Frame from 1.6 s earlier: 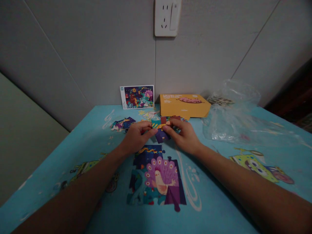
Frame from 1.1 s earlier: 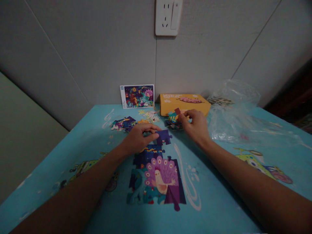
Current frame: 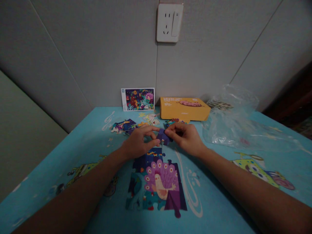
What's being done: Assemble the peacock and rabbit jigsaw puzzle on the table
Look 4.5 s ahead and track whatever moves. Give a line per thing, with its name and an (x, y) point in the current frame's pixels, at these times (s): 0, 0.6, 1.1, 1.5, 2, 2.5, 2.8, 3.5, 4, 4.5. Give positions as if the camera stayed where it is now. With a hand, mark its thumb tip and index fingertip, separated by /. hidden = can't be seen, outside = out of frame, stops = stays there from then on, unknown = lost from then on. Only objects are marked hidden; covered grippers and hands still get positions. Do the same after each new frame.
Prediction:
plain purple puzzle piece: (163, 136) (158, 138) (162, 145) (163, 147) (167, 144) (167, 138) (177, 122) (177, 124) hidden hidden
dark blue corner puzzle piece: hidden hidden hidden hidden hidden hidden hidden (134, 125) (134, 124) (142, 128)
left hand: (159, 140)/(161, 134) (154, 129)/(156, 127) (159, 136)/(162, 135) (160, 138)/(162, 136) (160, 141)/(163, 137) (161, 142)/(161, 139) (150, 130)/(151, 131) (136, 125)/(131, 121) (137, 124)/(134, 124) (143, 129)/(140, 127)
right hand: (165, 132)/(167, 136) (161, 139)/(170, 148) (163, 141)/(168, 143) (166, 148)/(172, 149) (166, 136)/(176, 143) (166, 134)/(167, 136) (180, 116)/(180, 120) (182, 116)/(183, 119) (172, 123)/(172, 126) (167, 127)/(167, 130)

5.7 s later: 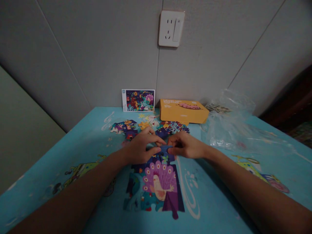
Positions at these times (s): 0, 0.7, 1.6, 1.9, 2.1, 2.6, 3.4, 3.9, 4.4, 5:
left hand: (160, 149)/(167, 145) (159, 160)/(164, 149) (160, 161)/(160, 156) (159, 159)/(161, 157) (160, 159)/(161, 159) (159, 157)/(160, 160) (155, 153)/(160, 157) (157, 152)/(160, 156) (127, 119)/(123, 115) (135, 117)/(133, 117)
right hand: (169, 152)/(174, 154) (171, 155)/(179, 154) (167, 156)/(174, 160) (167, 159)/(168, 160) (166, 160)/(165, 161) (165, 163)/(164, 165) (155, 200)/(148, 194) (153, 209)/(150, 199) (167, 133)/(172, 140) (163, 135)/(164, 137)

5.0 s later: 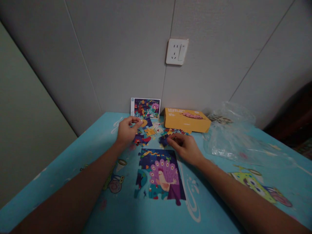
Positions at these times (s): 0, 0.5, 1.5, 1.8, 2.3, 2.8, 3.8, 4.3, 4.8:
navy puzzle piece with orange circle: (145, 123) (134, 124) hidden hidden hidden hidden hidden hidden hidden
navy floral puzzle piece: hidden hidden (135, 127) (138, 123) (142, 121) (153, 128) (133, 127) hidden hidden
left hand: (142, 123)/(141, 123) (139, 124)/(141, 121) (135, 123)/(132, 123) (137, 118)/(133, 119) (143, 118)/(139, 122) (152, 125)/(149, 127) (135, 131)/(133, 127) (162, 142)/(162, 137) (161, 138)/(166, 136)
right hand: (167, 141)/(168, 143) (174, 133)/(175, 140) (172, 133)/(178, 143) (170, 135)/(173, 143) (165, 141)/(171, 148) (166, 139)/(173, 147) (165, 140)/(177, 149) (162, 141)/(173, 157) (164, 140)/(166, 148)

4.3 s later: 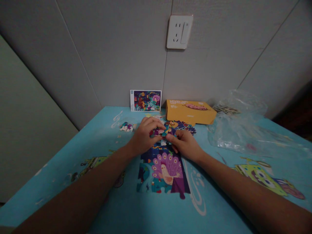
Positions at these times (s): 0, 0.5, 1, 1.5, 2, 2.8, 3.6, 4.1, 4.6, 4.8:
teal and white patterned puzzle piece: (167, 132) (165, 132) (164, 130) (135, 123) hidden hidden hidden hidden hidden hidden
purple and red puzzle piece: (142, 136) (142, 136) (142, 136) (142, 136) (145, 134) (138, 123) hidden hidden hidden hidden
yellow-orange puzzle piece: (152, 126) (152, 126) (152, 126) (152, 126) (152, 126) (152, 126) (152, 127) (143, 122) hidden hidden
left hand: (164, 135)/(164, 130) (163, 131)/(168, 129) (163, 131)/(165, 129) (133, 124)/(136, 123) (149, 139)/(144, 130) (139, 119)/(136, 118) (152, 129)/(151, 125) (147, 121)/(146, 127) (159, 137)/(163, 125) (162, 140)/(169, 132)
right hand: (164, 135)/(176, 150) (166, 134)/(168, 141) (163, 138)/(167, 134) (167, 133)/(165, 131) (166, 134)/(164, 134) (170, 131)/(168, 133) (168, 131)/(167, 126) (168, 132)/(167, 126) (168, 137)/(170, 126) (167, 137)/(168, 130)

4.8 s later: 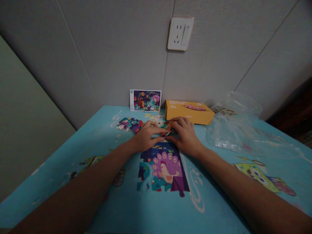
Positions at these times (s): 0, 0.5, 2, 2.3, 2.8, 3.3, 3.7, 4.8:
teal and brown puzzle piece: hidden hidden hidden hidden (169, 122) (152, 124) hidden hidden
left hand: (162, 140)/(169, 132) (142, 126)/(145, 124) (163, 140)/(166, 125) (150, 120)/(149, 120) (160, 136)/(165, 120) (155, 137)/(158, 130) (158, 141)/(166, 123) (161, 142)/(166, 123)
right hand: (167, 136)/(168, 130) (174, 129)/(174, 125) (170, 128)/(170, 130) (168, 133)/(168, 127) (171, 127)/(172, 120) (170, 133)/(169, 128) (169, 130)/(165, 126) (170, 128)/(166, 127)

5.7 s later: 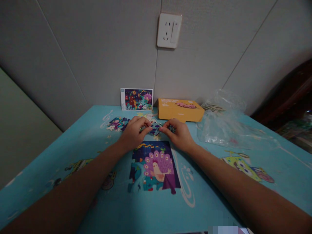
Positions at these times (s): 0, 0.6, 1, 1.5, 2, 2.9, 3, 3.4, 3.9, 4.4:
puzzle piece with green frog: hidden (157, 127) (161, 125) (158, 132) (152, 129) (154, 138) (156, 133) (157, 137) (179, 203) (177, 210)
left hand: (151, 128)/(150, 128) (147, 123)/(145, 125) (137, 122)/(135, 118) (158, 139)/(152, 142) (149, 123)/(150, 122) (154, 128)/(156, 123) (154, 128)/(155, 123) (153, 131)/(156, 131) (166, 173)/(175, 158) (169, 193)/(176, 154)
right hand: (160, 128)/(164, 130) (162, 127)/(164, 130) (165, 125)/(167, 129) (163, 126)/(165, 130) (156, 134)/(160, 138) (157, 135)/(159, 137) (159, 131)/(161, 135) (159, 132)/(161, 133) (178, 196)/(193, 195) (175, 198)/(193, 195)

